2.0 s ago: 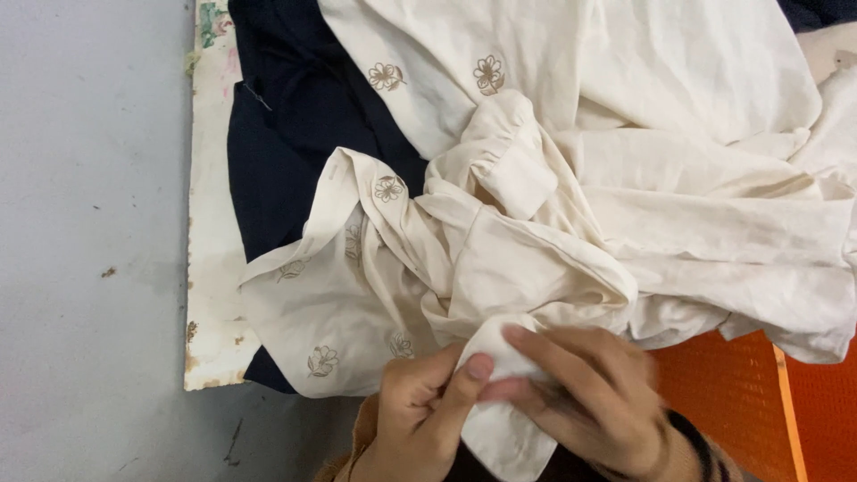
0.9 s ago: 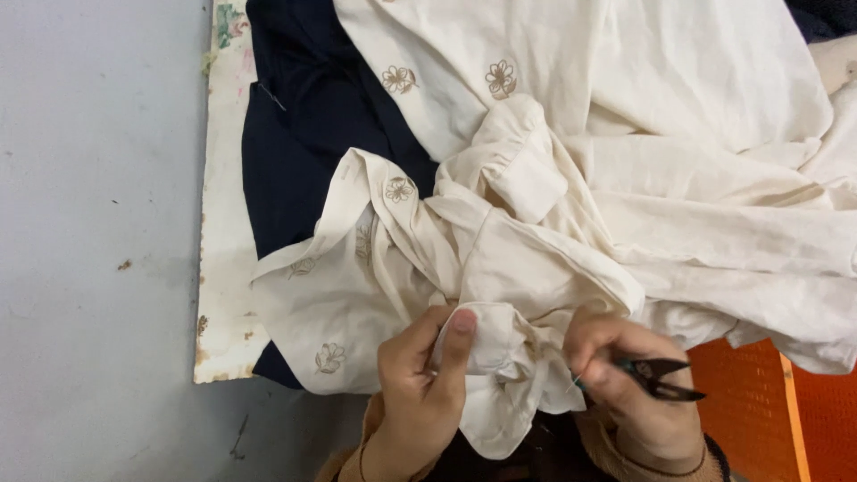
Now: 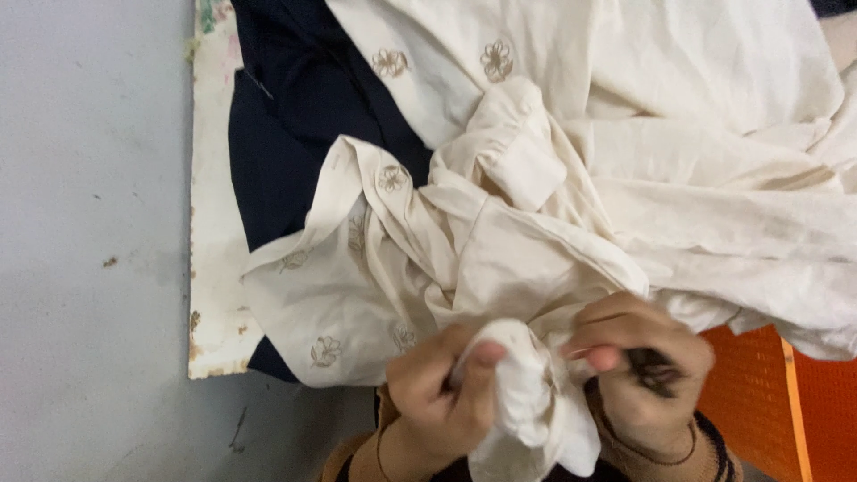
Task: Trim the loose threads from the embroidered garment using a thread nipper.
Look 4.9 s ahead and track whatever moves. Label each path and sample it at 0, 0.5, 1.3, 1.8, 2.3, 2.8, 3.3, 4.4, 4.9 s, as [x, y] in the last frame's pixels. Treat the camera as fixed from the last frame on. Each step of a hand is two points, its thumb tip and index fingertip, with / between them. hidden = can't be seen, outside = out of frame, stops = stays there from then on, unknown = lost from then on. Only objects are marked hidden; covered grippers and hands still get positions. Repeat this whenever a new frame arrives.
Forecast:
cream embroidered blouse: [569, 244] [572, 258] [572, 263] [577, 265] [588, 254] [590, 254] [591, 253] [586, 248] [582, 249]
black and teal thread nipper: [651, 370] [594, 362] [549, 337] [627, 297] [608, 341] [655, 330] [648, 396] [646, 356] [653, 382]
left hand: [497, 357]/[494, 358] [492, 356]/[515, 349] [491, 342]/[504, 345] [496, 335]/[507, 320] [542, 338]/[538, 304] [533, 339]/[552, 334] [531, 323]/[547, 318] [568, 363]/[568, 347] [574, 359]/[573, 337]
right hand: [583, 364]/[565, 359] [536, 318]/[559, 307] [549, 316]/[537, 317] [608, 302]/[594, 283] [551, 342]/[561, 305] [595, 314]/[581, 320] [567, 335]/[583, 322] [605, 361]/[607, 340] [585, 359]/[581, 339]

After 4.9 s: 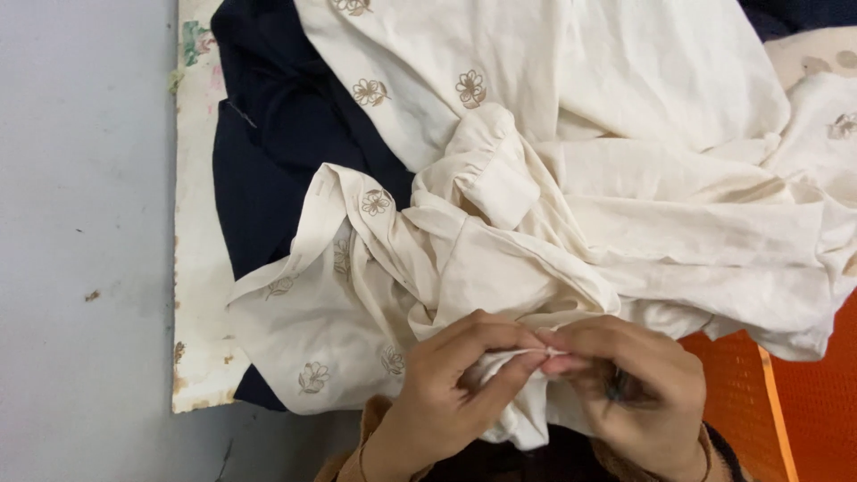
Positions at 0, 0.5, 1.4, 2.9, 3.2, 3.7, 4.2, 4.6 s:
black and teal thread nipper: [617, 384] [656, 390] [633, 318] [593, 346] [620, 381] [633, 356] [609, 349] [584, 355]
left hand: [542, 365]/[540, 345] [539, 376]/[522, 361] [537, 351]/[538, 326] [529, 362]/[528, 342] [534, 356]/[521, 335] [541, 364]/[521, 339] [535, 375]/[517, 368] [514, 356]/[523, 353]
right hand: [554, 365]/[551, 346] [588, 343]/[584, 349] [635, 337]/[664, 289] [531, 334]/[536, 317] [551, 380]/[540, 359] [600, 373]/[585, 342] [595, 364]/[605, 327] [564, 350]/[565, 342]

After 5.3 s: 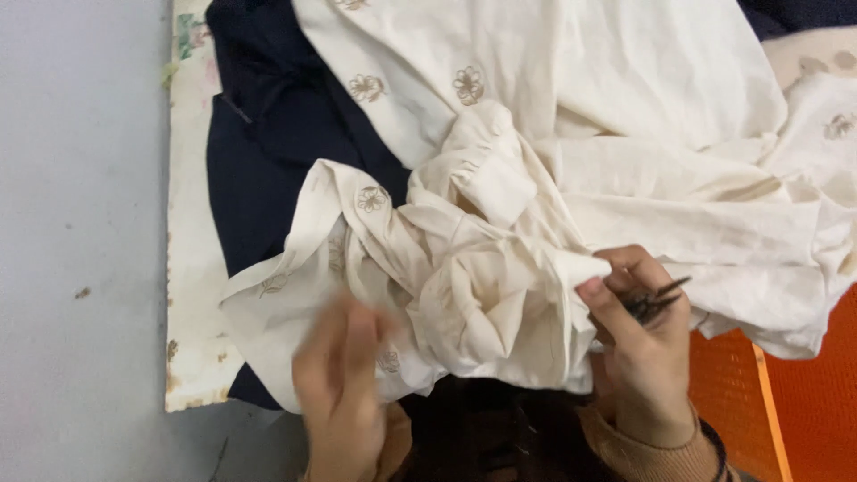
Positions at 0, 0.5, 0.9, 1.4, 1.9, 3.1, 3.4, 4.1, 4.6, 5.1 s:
cream embroidered blouse: [549, 248] [529, 253] [534, 257] [544, 262] [543, 262] [537, 257] [536, 257] [537, 253] [539, 267] [528, 256]
black and teal thread nipper: [649, 303] [663, 359] [615, 427] [563, 394] [810, 367] [676, 376] [614, 387] [534, 423] [623, 348] [551, 367]
left hand: [394, 329]/[406, 341] [469, 354]/[488, 351] [444, 353]/[468, 346] [427, 362]/[437, 406] [404, 368]/[440, 345] [439, 389]/[450, 402] [473, 356]/[490, 337] [443, 328]/[452, 330] [467, 408]/[471, 414] [399, 318]/[415, 308]
right hand: [582, 282]/[592, 270] [560, 339]/[612, 304] [580, 439]/[550, 406] [526, 369]/[507, 367] [812, 293]/[789, 311] [623, 343]/[611, 344] [591, 353]/[580, 350] [515, 381]/[487, 375] [535, 341]/[547, 318] [503, 357]/[490, 360]

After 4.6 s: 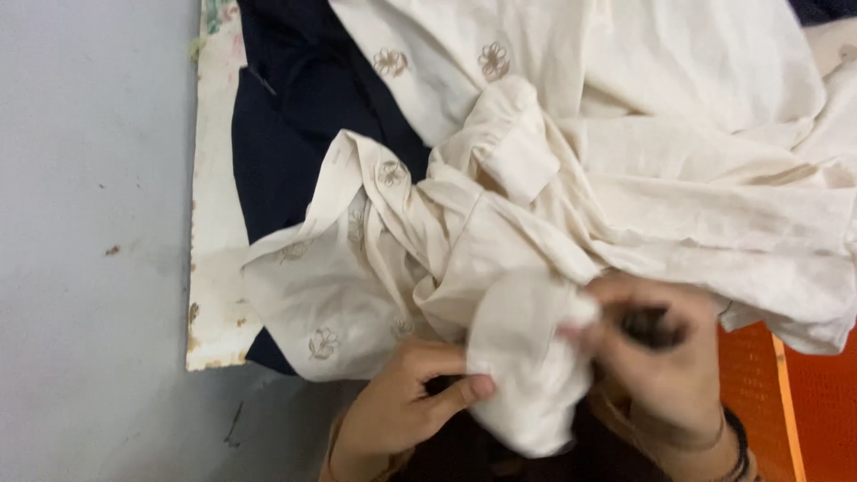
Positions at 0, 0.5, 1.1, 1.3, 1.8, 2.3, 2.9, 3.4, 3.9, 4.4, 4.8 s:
cream embroidered blouse: [565, 241] [554, 230] [556, 237] [558, 241] [551, 232] [545, 238] [545, 231] [548, 234] stops
black and teal thread nipper: [649, 325] [572, 343] [579, 403] [558, 391] [555, 407] [551, 424] [588, 419] [560, 454] [606, 441] [572, 398] [572, 370]
left hand: [485, 378]/[488, 385] [419, 288]/[435, 281] [444, 390]/[489, 368] [468, 402]/[486, 347] [417, 325]/[451, 318] [430, 325]/[422, 321] [455, 337]/[442, 300] [504, 374]/[480, 342] [496, 366]/[484, 341] [499, 374]/[501, 336] [495, 350]/[492, 323]
right hand: [556, 316]/[571, 293] [523, 332]/[510, 333] [501, 388]/[506, 368] [477, 384]/[497, 361] [513, 382]/[509, 364] [505, 406]/[478, 387] [509, 397]/[514, 366] [508, 380]/[519, 364] [543, 397]/[553, 401] [513, 367]/[520, 340] [520, 347]/[511, 333]

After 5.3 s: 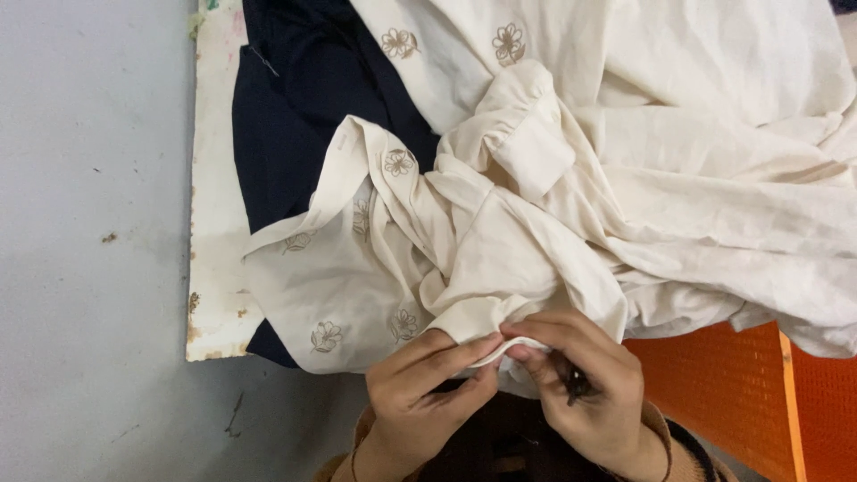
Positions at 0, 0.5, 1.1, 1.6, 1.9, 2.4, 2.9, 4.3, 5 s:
cream embroidered blouse: [572, 234] [578, 241] [580, 245] [584, 236] [548, 251] [580, 244] [577, 243] [555, 196] [601, 235]
black and teal thread nipper: [574, 382] [571, 370] [568, 366] [630, 330] [616, 170] [582, 388] [583, 437] hidden hidden
left hand: [498, 350]/[493, 334] [500, 369]/[512, 372] [502, 370]/[494, 375] [434, 372]/[421, 273] [403, 301]/[420, 338] [419, 301]/[434, 341] [505, 380]/[494, 300] [16, 214]/outside outside/[53, 172]
right hand: [520, 349]/[507, 328] [526, 341]/[510, 353] [513, 347]/[500, 344] [543, 314]/[537, 305] [528, 171]/[557, 118] [519, 362]/[499, 351] [481, 421]/[507, 350] [756, 176]/[773, 143] unknown

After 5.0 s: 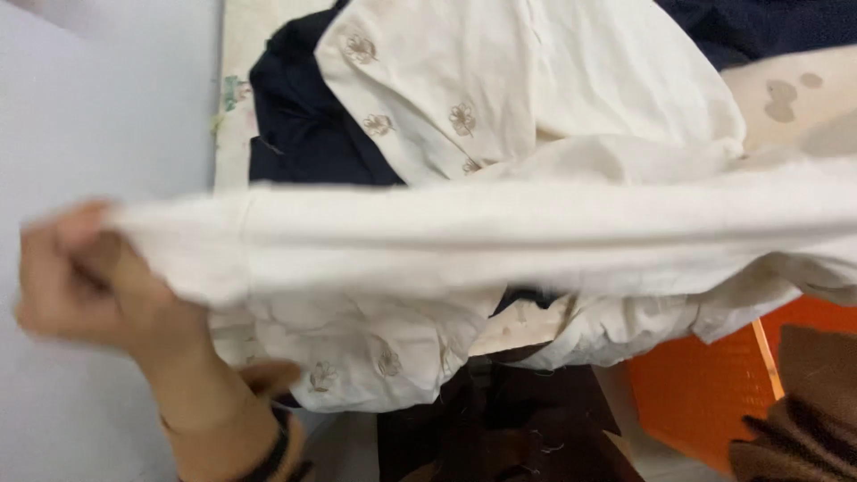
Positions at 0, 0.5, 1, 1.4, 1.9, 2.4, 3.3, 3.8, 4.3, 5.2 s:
cream embroidered blouse: [536, 241] [538, 172] [551, 228] [545, 231] [586, 237] [603, 230] [599, 242] [597, 239] [592, 235] [564, 237]
black and teal thread nipper: hidden [633, 245] [632, 327] [620, 328] [768, 276] [706, 322] [643, 352] [641, 325] [620, 323] [661, 386]
left hand: [75, 233]/[122, 225] [394, 278]/[402, 273] [475, 255]/[506, 241] [492, 290]/[495, 342] [508, 245]/[509, 262] [466, 318]/[483, 328] [539, 326]/[554, 308] [531, 316]/[557, 305] [535, 315]/[559, 308] [454, 305]/[426, 258]

